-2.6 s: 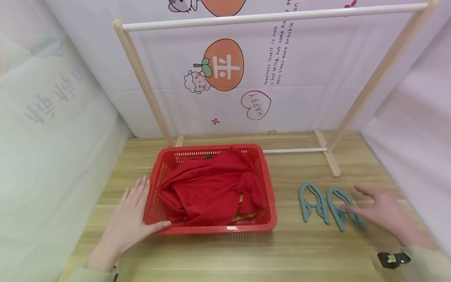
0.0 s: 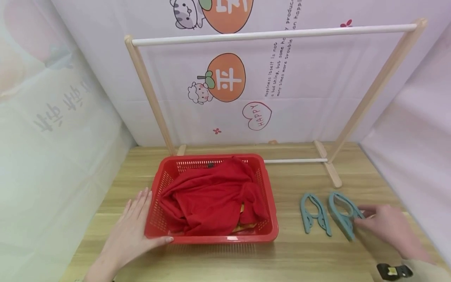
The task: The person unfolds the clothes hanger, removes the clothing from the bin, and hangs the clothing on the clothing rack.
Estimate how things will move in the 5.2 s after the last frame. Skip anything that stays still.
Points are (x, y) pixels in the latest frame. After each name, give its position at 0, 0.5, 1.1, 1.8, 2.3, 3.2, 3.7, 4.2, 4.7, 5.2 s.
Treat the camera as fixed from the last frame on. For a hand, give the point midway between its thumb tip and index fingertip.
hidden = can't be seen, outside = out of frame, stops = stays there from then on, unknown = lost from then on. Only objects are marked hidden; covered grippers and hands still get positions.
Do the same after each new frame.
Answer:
teal folding clothes hanger: (344, 211) (337, 194) (315, 171) (280, 167) (267, 167) (248, 168) (242, 175) (240, 175) (239, 179) (237, 181)
right hand: (358, 214) (351, 198) (329, 175) (295, 170) (282, 170) (264, 170) (257, 175) (255, 174) stops

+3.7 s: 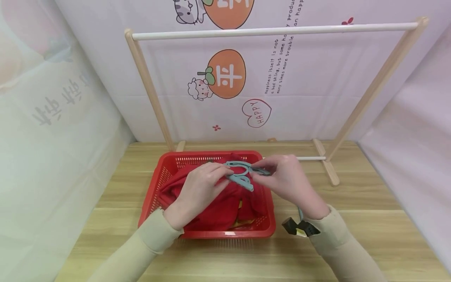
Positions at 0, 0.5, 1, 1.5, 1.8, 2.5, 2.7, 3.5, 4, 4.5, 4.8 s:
teal folding clothes hanger: (242, 172) (240, 172) (239, 175) (237, 177) (234, 176) (232, 166) (233, 165) (231, 152) (230, 148) (227, 147) (226, 147)
left hand: (236, 178) (236, 177) (235, 174) (234, 172) (227, 168) (212, 161) (210, 160) (202, 155) (201, 153) (211, 155) (214, 156)
right hand: (257, 172) (255, 170) (252, 171) (252, 168) (257, 165) (272, 155) (275, 154) (279, 154) (275, 157) stops

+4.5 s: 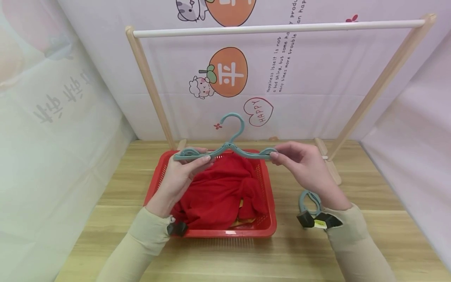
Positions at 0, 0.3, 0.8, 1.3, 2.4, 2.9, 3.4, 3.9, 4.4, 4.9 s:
teal folding clothes hanger: (228, 146) (227, 146) (228, 148) (229, 148) (226, 146) (225, 144) (224, 144) (224, 144) (222, 143) (221, 141)
right hand: (276, 155) (274, 155) (268, 158) (268, 154) (285, 144) (289, 145) (291, 145) (293, 150) (293, 149) (287, 151)

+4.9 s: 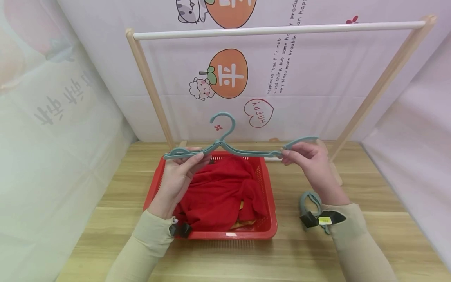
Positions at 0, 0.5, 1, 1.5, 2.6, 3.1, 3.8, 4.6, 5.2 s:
teal folding clothes hanger: (221, 143) (219, 142) (218, 139) (217, 136) (221, 139) (222, 139) (228, 136) (231, 140) (233, 136)
left hand: (206, 151) (206, 150) (206, 148) (204, 146) (209, 150) (210, 149) (203, 147) (198, 151) (185, 141)

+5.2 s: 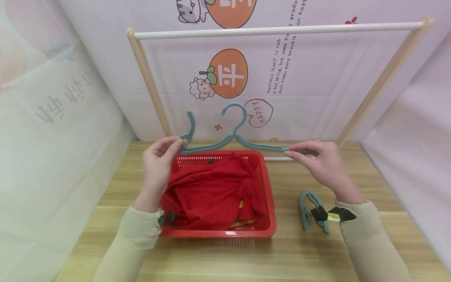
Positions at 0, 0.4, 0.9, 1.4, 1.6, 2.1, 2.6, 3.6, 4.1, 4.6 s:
teal folding clothes hanger: (233, 136) (241, 123) (234, 140) (236, 136) (238, 133) (247, 121) (248, 123) (260, 132) (261, 135) (264, 140)
left hand: (186, 140) (183, 136) (191, 128) (183, 128) (175, 129) (167, 137) (166, 143) (179, 148) (183, 150) (187, 149)
right hand: (292, 153) (299, 151) (295, 159) (297, 157) (300, 156) (306, 150) (306, 151) (271, 140) (269, 133) (270, 141)

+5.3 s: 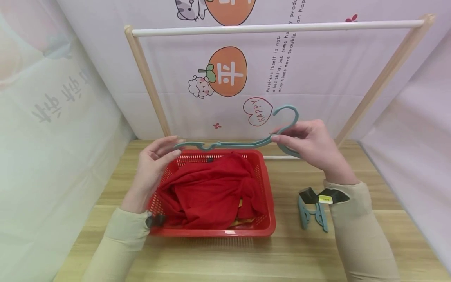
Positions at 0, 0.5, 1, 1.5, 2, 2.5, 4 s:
teal folding clothes hanger: (272, 138) (275, 140) (276, 142) (277, 142) (276, 143) (278, 144) (285, 142)
left hand: (183, 145) (185, 150) (191, 159) (192, 165) (191, 166) (189, 168) (191, 151)
right hand: (277, 138) (281, 139) (281, 140) (281, 141) (282, 142) (282, 143) (290, 141)

